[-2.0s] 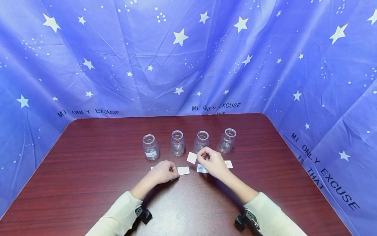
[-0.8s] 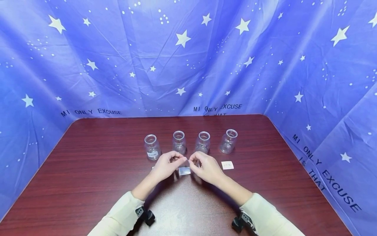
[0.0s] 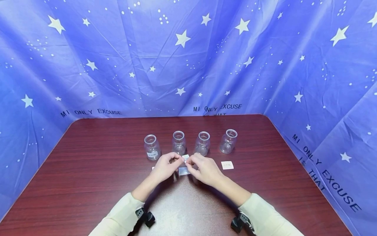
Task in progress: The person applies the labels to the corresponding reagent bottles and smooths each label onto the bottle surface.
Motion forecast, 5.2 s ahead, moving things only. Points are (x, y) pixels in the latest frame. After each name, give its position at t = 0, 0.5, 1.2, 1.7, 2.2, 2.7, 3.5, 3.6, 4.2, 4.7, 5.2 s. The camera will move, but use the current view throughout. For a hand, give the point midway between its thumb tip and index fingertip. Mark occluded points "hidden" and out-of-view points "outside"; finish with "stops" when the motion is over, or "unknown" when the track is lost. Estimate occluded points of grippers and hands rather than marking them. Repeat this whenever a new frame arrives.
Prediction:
small white adhesive label: (186, 158) (186, 158) (185, 158) (182, 157) (181, 155) (179, 152) (179, 151) stops
left hand: (186, 162) (184, 162) (182, 162) (180, 161) (178, 158) (177, 156) (176, 153) (176, 153) (176, 152) (176, 148) (177, 148)
right hand: (190, 166) (192, 165) (193, 159) (191, 159) (190, 158) (188, 155) (188, 152) (188, 152) (189, 152) (189, 151) (187, 146)

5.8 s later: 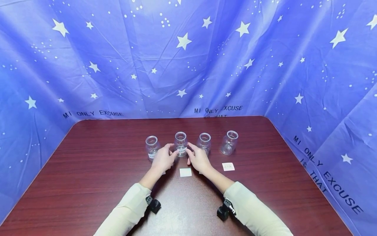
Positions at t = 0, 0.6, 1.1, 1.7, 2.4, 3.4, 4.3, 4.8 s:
left hand: (179, 148) (178, 146) (178, 147) (178, 147) (176, 151) (194, 164) (202, 171) (202, 171)
right hand: (189, 147) (188, 146) (189, 145) (188, 146) (190, 150) (198, 161) (210, 171) (212, 173)

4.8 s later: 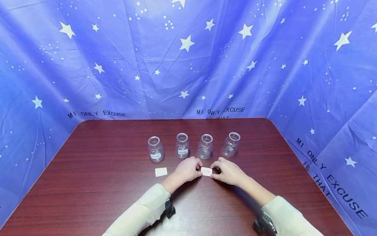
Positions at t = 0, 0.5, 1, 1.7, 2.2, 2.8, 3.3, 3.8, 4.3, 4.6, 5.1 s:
small white adhesive label: (207, 172) (207, 171) (206, 170) (205, 166) (203, 163) (203, 168) (203, 168) (205, 168) (207, 166) (209, 163) (212, 160)
white label backing paper: (207, 172) (207, 171) (206, 170) (205, 166) (203, 163) (203, 168) (203, 168) (205, 168) stops
right hand: (214, 174) (214, 174) (214, 172) (214, 169) (211, 164) (208, 171) (207, 170) (209, 169) (213, 166) (216, 163) (221, 161)

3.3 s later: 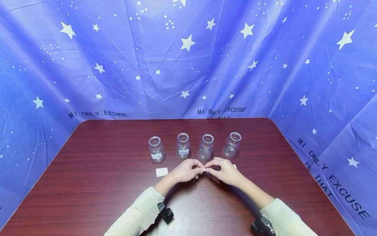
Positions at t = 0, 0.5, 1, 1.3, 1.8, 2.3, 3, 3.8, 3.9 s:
small white adhesive label: (204, 168) (206, 168) (208, 166) (210, 163) (213, 161) (217, 159) (216, 159) stops
right hand: (208, 170) (210, 169) (214, 167) (217, 163) (222, 161) (226, 159) (225, 160) stops

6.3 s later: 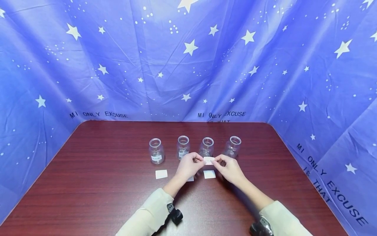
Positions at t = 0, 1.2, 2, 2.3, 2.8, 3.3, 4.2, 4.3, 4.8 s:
left hand: (206, 163) (205, 158) (204, 156) (204, 153) stops
right hand: (217, 164) (214, 159) (215, 152) stops

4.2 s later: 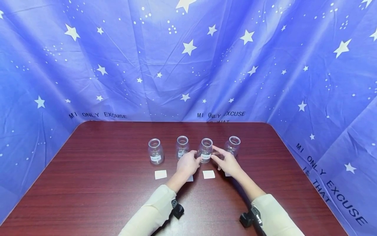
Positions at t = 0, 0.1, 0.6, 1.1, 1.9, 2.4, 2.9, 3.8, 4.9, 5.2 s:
small white label on backing paper: (229, 173) (229, 173) (229, 173) (229, 173) (230, 172) (229, 172) (230, 171) (230, 170) (228, 163) (228, 162)
left hand: (202, 155) (202, 153) (203, 153) (201, 157) (226, 173) (230, 174) (229, 174) (229, 172) (228, 165) (228, 164)
right hand: (214, 152) (214, 151) (214, 151) (219, 154) (234, 169) (236, 173) (236, 175) (235, 172) (237, 166) (237, 166)

